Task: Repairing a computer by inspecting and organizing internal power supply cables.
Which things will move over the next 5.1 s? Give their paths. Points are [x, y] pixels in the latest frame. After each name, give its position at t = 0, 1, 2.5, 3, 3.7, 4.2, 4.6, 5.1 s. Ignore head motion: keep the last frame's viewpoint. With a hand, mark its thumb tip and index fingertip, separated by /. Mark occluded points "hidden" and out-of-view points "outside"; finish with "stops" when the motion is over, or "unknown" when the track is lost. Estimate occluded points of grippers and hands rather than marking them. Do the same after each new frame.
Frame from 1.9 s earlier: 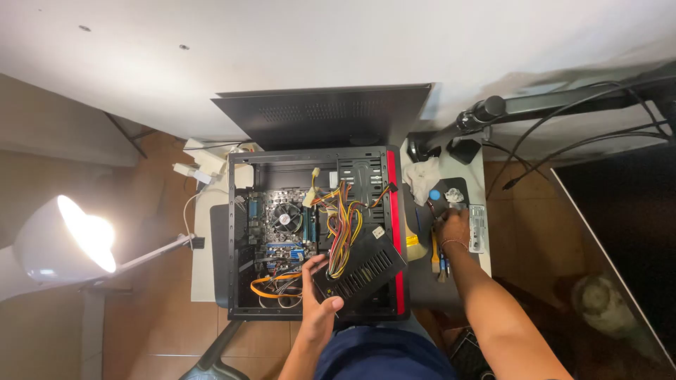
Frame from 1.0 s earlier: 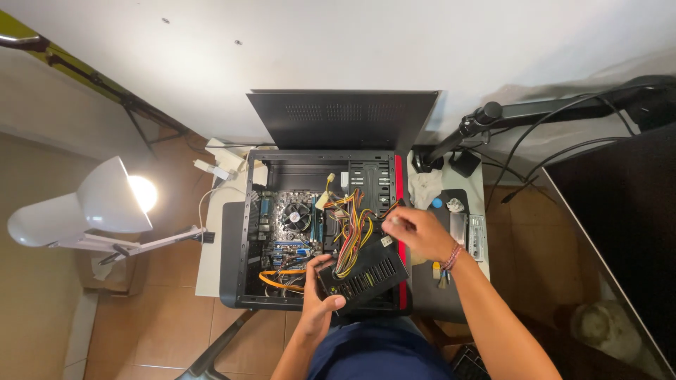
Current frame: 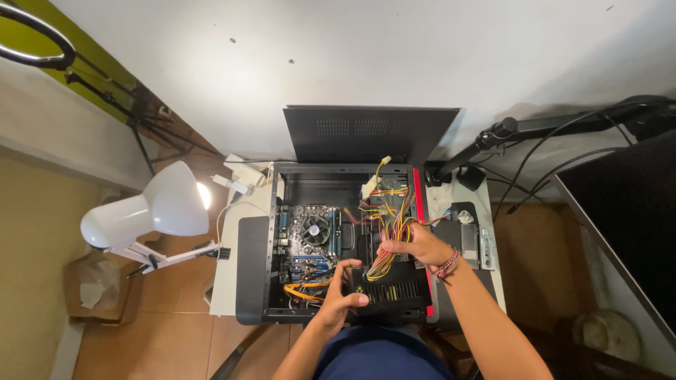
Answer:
black power supply unit: [393, 286] [395, 274] [392, 280] [376, 285] stops
multicolored power cable bundle: [393, 228] [404, 219] [392, 229] [389, 228] [381, 231] [385, 231] [382, 233] [378, 232]
red toothbrush: [435, 220] [447, 222] [431, 239] [444, 225] [419, 237] [400, 264] [380, 274] [366, 270]
left hand: [365, 300]/[358, 264] [366, 266]/[368, 255] [390, 262]/[380, 249] [387, 271]/[379, 236] [364, 245]/[368, 254] [365, 268]/[368, 255] [365, 271]/[367, 256] [361, 273]/[367, 256]
right hand: [385, 244]/[384, 237] [392, 231]/[395, 223] [419, 240]/[422, 228] [432, 222]/[435, 214] [412, 244]/[412, 236] [405, 271]/[408, 264] [386, 277]/[386, 275] [369, 273]/[376, 276]

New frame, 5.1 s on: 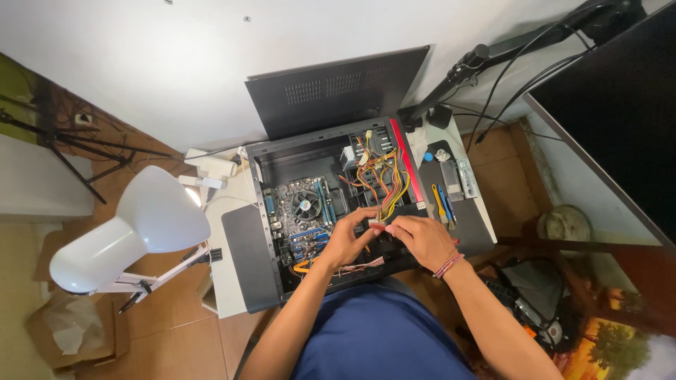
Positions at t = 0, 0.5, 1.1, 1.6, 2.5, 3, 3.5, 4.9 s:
red toothbrush: [384, 227] [387, 219] [391, 216] [387, 225] [390, 218] [396, 204] [393, 205] [397, 210]
left hand: [378, 231]/[379, 213] [378, 232]/[380, 216] [380, 232]/[380, 216] [378, 230]/[379, 215] [379, 230]/[379, 214] [378, 229]/[379, 211] [378, 228]/[382, 209] [394, 222]/[385, 199]
right hand: [389, 229]/[395, 229] [392, 222]/[397, 221] [397, 218]/[403, 220] [393, 226]/[400, 227] [395, 221]/[401, 222] [402, 205]/[410, 212] [399, 206]/[405, 213] [404, 212]/[407, 208]

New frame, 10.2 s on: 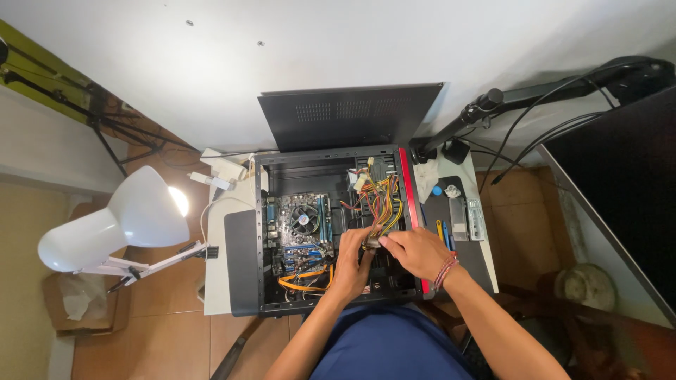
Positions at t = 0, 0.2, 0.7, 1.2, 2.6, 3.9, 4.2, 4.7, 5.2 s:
red toothbrush: [376, 242] [378, 239] [378, 239] [379, 229] [394, 224] [399, 212] [403, 208] [397, 203] [395, 205]
left hand: [370, 252]/[376, 227] [373, 253]/[376, 222] [368, 250]/[370, 216] [371, 244]/[373, 226] [375, 233]/[374, 229] [384, 228]/[384, 206] [380, 226]/[382, 211] [374, 227]/[381, 210] [372, 231]/[380, 213]
right hand: [382, 239]/[398, 253] [383, 237]/[398, 250] [372, 242]/[395, 252] [382, 231]/[391, 242] [404, 229]/[400, 222] [411, 216]/[405, 204] [414, 212]/[412, 207] [409, 209]/[408, 205] [405, 213]/[405, 212]

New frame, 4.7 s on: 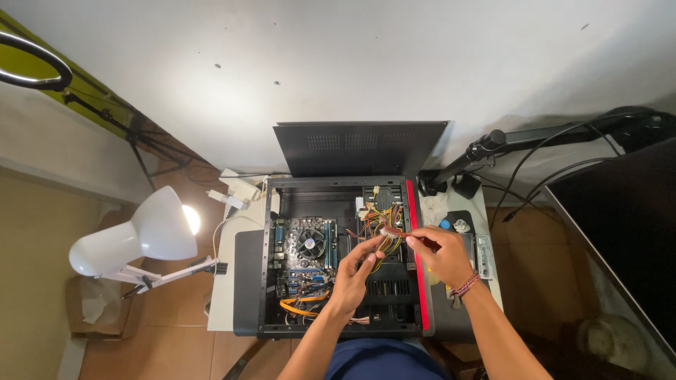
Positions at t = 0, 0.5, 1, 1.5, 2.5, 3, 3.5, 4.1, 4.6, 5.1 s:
red toothbrush: [399, 233] [397, 236] [424, 229] [436, 235] [415, 240] [416, 237] [415, 238] [409, 250] [415, 240] [443, 232]
left hand: [376, 255]/[383, 239] [373, 259]/[383, 242] [375, 266]/[388, 252] [399, 250]/[406, 243] [396, 251]/[407, 231] [395, 252]/[408, 232] [393, 250]/[407, 230] [392, 252]/[404, 222] [394, 252]/[403, 221] [398, 258]/[407, 225]
right hand: [410, 240]/[410, 236] [407, 244]/[407, 243] [403, 240]/[398, 237] [417, 245]/[412, 232] [419, 244]/[422, 244] [420, 243]/[423, 245] [421, 243]/[423, 246] [415, 250]/[407, 255] [418, 241]/[423, 253] [421, 243]/[416, 230]

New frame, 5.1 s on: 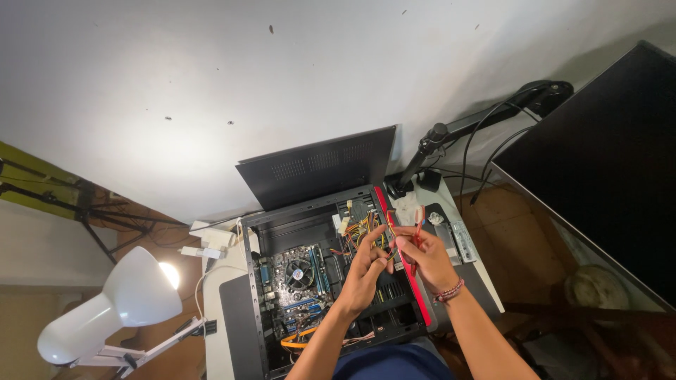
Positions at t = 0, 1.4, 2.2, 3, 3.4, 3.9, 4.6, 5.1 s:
red toothbrush: [418, 225] [399, 240] [401, 236] [408, 231] [431, 213] [440, 214] [413, 226] [406, 232]
left hand: [384, 260]/[385, 228] [392, 246]/[394, 229] [395, 249]/[395, 228] [398, 254]/[399, 231] [401, 256]/[403, 235] [400, 262]/[404, 240] [399, 252]/[405, 254] [385, 248]/[394, 231]
right hand: [401, 241]/[394, 230] [405, 243]/[410, 245] [406, 241]/[411, 239] [413, 234]/[417, 236] [434, 217]/[431, 229] [418, 224]/[416, 213] [415, 235]/[408, 230] [415, 240]/[420, 246]

